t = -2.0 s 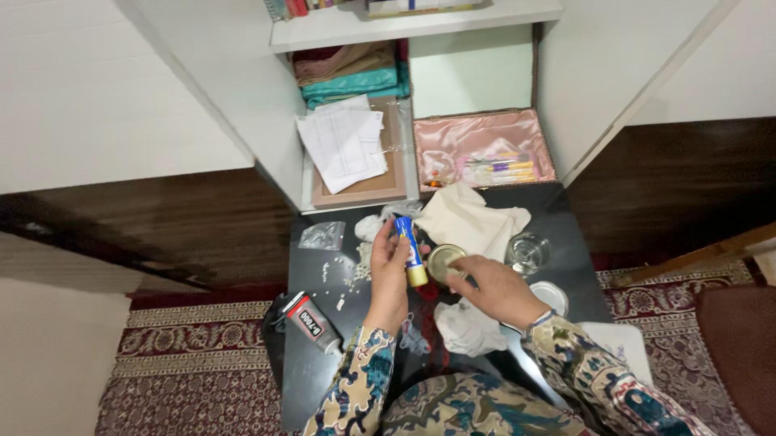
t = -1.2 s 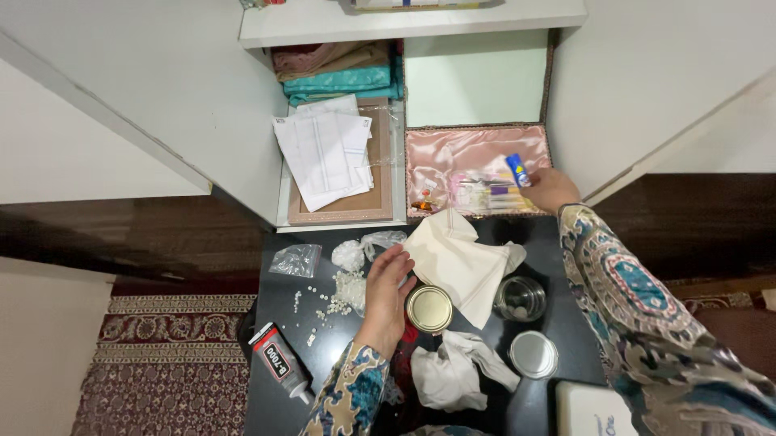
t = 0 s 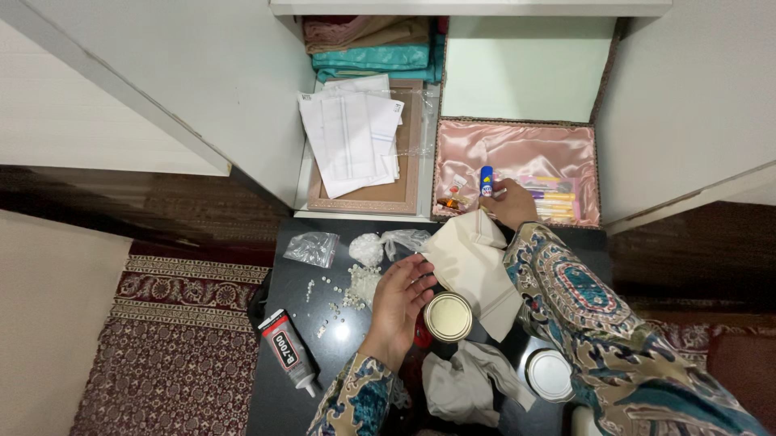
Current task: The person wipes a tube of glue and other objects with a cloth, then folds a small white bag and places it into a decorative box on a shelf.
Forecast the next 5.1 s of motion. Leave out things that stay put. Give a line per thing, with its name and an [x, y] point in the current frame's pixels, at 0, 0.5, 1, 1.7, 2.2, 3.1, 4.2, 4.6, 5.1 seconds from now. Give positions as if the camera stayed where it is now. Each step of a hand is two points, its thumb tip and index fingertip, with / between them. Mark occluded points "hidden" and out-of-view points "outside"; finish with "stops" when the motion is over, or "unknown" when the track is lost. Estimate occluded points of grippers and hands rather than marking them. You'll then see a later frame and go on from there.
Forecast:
blue and yellow glue stick: [486, 184] [556, 178] [569, 191] [573, 196] [545, 222] stops
B-7000 glue tube: [287, 350] [287, 350] [287, 350] [287, 350] [287, 350] [302, 360] [361, 358] [371, 320] [360, 323]
crumpled white wiping cloth: [468, 383] [468, 383] [468, 383] [468, 383] [468, 383] [468, 383] [383, 343] [337, 390] [338, 420]
thin white cotton swab: [420, 253] [408, 256] [406, 258] [395, 272] [392, 282] [373, 278] stops
left hand: [408, 264]/[420, 259] [405, 267]/[417, 261] [405, 270]/[416, 265] [376, 264]/[387, 259] [235, 303]/[244, 294] [281, 394]/[272, 372] [335, 349]/[372, 361] [322, 351]/[376, 340] [305, 341]/[352, 312]
right hand: [481, 199]/[496, 190] [551, 194]/[571, 181] [566, 206]/[579, 194] [567, 212]/[579, 199] [386, 284]/[387, 264] [304, 368]/[301, 363] [357, 388]/[376, 361] outside/[305, 416] outside

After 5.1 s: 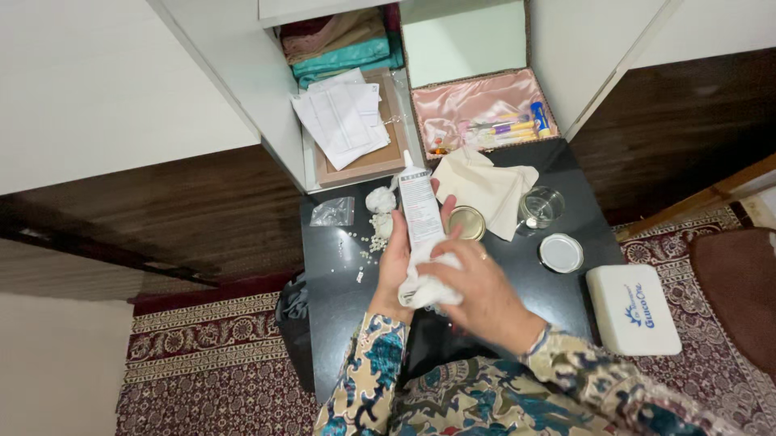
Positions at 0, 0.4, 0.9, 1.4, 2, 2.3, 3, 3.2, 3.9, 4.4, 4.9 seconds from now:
B-7000 glue tube: [421, 218] [419, 209] [417, 212] [433, 254] [423, 242] [420, 226] [447, 255] [406, 245] [416, 343] [348, 311] [349, 321]
crumpled white wiping cloth: [430, 283] [442, 242] [451, 231] [423, 206] [427, 208] [459, 243] [468, 223] [457, 288] [430, 276] [385, 365] [400, 376]
left hand: [391, 214]/[419, 188] [401, 211]/[433, 188] [418, 218]/[409, 190] [388, 215]/[433, 194] [384, 207]/[425, 186] [390, 204]/[425, 175] [424, 230]/[439, 212] [376, 240]/[420, 211] [391, 296]/[437, 324] [311, 303]/[357, 279] [305, 319]/[339, 291]
right hand: [437, 302]/[419, 268] [444, 259]/[435, 224] [441, 235]/[433, 203] [433, 223]/[420, 185] [437, 226]/[424, 190] [462, 250]/[447, 223] [457, 232]/[450, 209] [460, 292]/[440, 267] [417, 281]/[407, 277] [381, 373]/[387, 336] [399, 385]/[396, 361]

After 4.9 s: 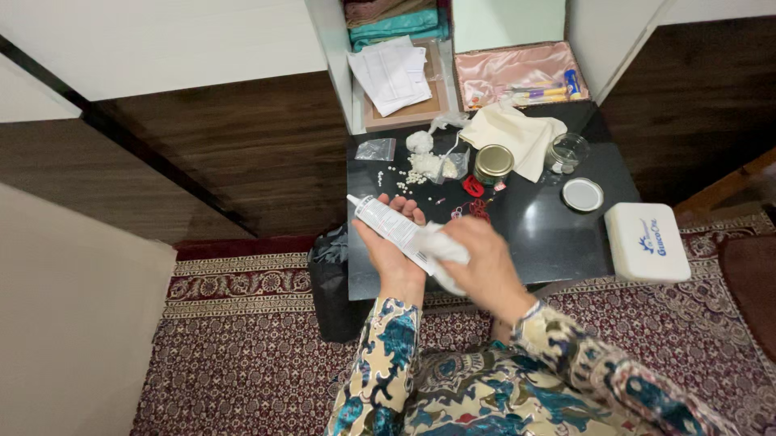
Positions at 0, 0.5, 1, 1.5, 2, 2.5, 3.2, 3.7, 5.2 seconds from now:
B-7000 glue tube: [390, 226] [385, 225] [401, 232] [401, 218] [400, 223] [400, 216] [408, 220] [464, 210] [463, 207]
crumpled white wiping cloth: [440, 252] [436, 269] [455, 238] [458, 248] [435, 256] [433, 257] [440, 258] [482, 193] [508, 218]
left hand: [352, 220]/[384, 198] [346, 220]/[380, 196] [355, 216]/[392, 196] [388, 195]/[396, 191] [386, 217]/[401, 194] [364, 203]/[402, 186] [369, 209]/[410, 184] [428, 181]/[450, 154] [432, 171]/[470, 148]
right hand: [439, 260]/[439, 236] [443, 275]/[438, 250] [445, 249]/[451, 228] [451, 251]/[450, 227] [430, 284]/[429, 251] [440, 274]/[423, 247] [452, 270]/[432, 239] [486, 218]/[469, 183] [499, 232]/[493, 210]

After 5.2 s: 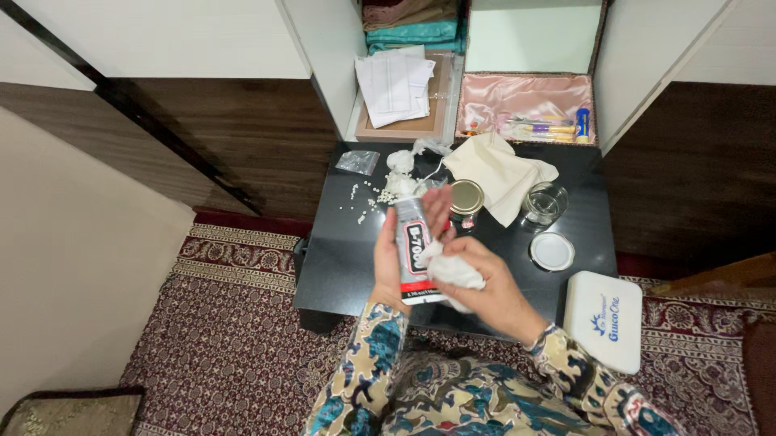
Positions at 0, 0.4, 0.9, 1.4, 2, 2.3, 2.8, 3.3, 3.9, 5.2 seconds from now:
B-7000 glue tube: [415, 248] [428, 248] [419, 239] [398, 227] [399, 226] [414, 229] [437, 247] [390, 210] [378, 229] [401, 272]
crumpled white wiping cloth: [453, 271] [460, 256] [451, 258] [436, 275] [441, 270] [442, 265] [464, 224] [399, 244] [377, 271] [379, 230]
left hand: [390, 207]/[435, 190] [403, 208]/[445, 195] [391, 204]/[422, 189] [361, 204]/[388, 186] [359, 205]/[387, 178] [380, 204]/[412, 182] [408, 216]/[439, 200] [373, 198]/[400, 186] [354, 206]/[384, 190] [376, 219]/[404, 208]
right hand: [441, 284]/[441, 260] [449, 270]/[445, 249] [444, 274]/[437, 249] [449, 293]/[425, 260] [451, 288]/[431, 247] [446, 284]/[423, 257] [461, 226]/[467, 195] [396, 278]/[404, 222] [382, 293]/[376, 258] [383, 255]/[367, 229]

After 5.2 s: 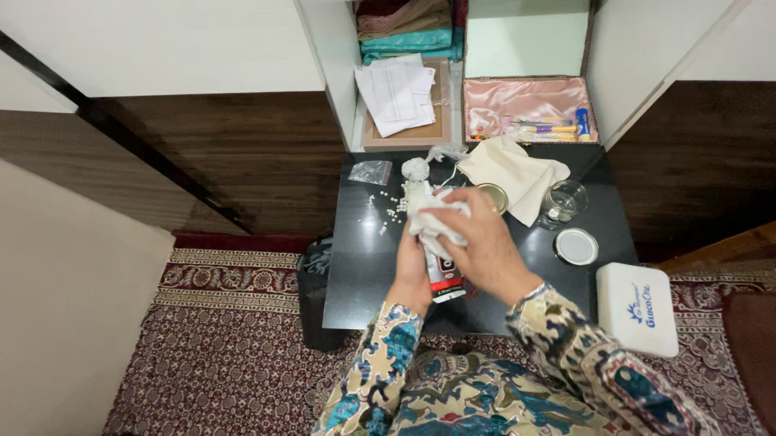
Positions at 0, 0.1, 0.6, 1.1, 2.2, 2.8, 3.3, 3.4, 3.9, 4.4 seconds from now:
B-7000 glue tube: [441, 264] [434, 268] [425, 248] [419, 229] [407, 229] [414, 223] [419, 225] [412, 224] [417, 239] [430, 256]
crumpled white wiping cloth: [434, 219] [431, 226] [479, 229] [446, 265] [450, 286] [439, 264] [446, 240] [444, 261] [451, 246] [466, 233]
left hand: [412, 213]/[438, 201] [409, 213]/[439, 199] [409, 202]/[423, 201] [399, 203]/[416, 199] [375, 200]/[394, 194] [382, 204]/[408, 188] [391, 203]/[416, 188] [381, 211]/[401, 195] [384, 214]/[404, 200] [409, 218]/[437, 221]
right hand: [438, 244]/[423, 218] [438, 246]/[425, 219] [481, 238]/[473, 209] [444, 277]/[441, 250] [448, 294]/[441, 267] [440, 273]/[434, 247] [441, 247]/[443, 225] [439, 262]/[438, 238] [443, 251]/[448, 232] [462, 236]/[467, 217]

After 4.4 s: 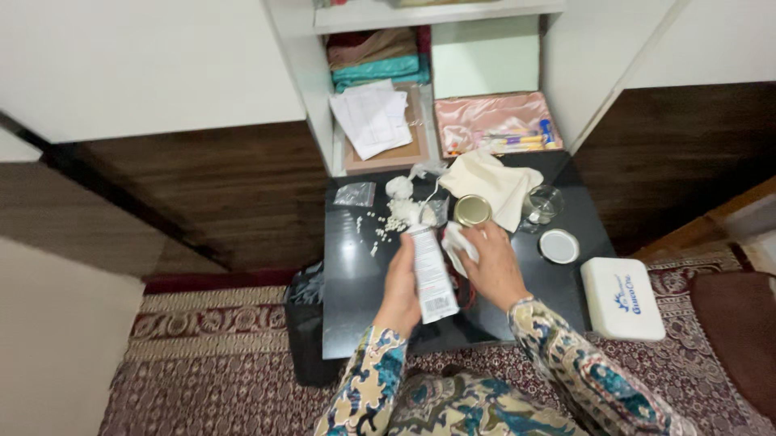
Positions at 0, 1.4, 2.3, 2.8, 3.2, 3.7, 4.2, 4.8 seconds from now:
B-7000 glue tube: [432, 274] [397, 286] [390, 298] stops
crumpled white wiping cloth: [458, 246] [505, 287] stops
cream fabric bag: [491, 185] [489, 154] [532, 136] [477, 235] [484, 238] [461, 249] [459, 263] [380, 305]
left hand: [405, 238]/[431, 238] [372, 270]/[373, 274] [541, 178]/[508, 154] [432, 194]/[445, 183] [463, 222]/[473, 217] [422, 238]/[455, 222] [374, 251]/[400, 227] [301, 260]/[320, 239]
right hand: [460, 250]/[461, 231] [518, 142]/[521, 141] [548, 67]/[531, 48] [486, 180]/[471, 145] [488, 186]/[481, 161] [456, 268]/[468, 254] [530, 219]/[526, 215] [575, 208]/[569, 212]

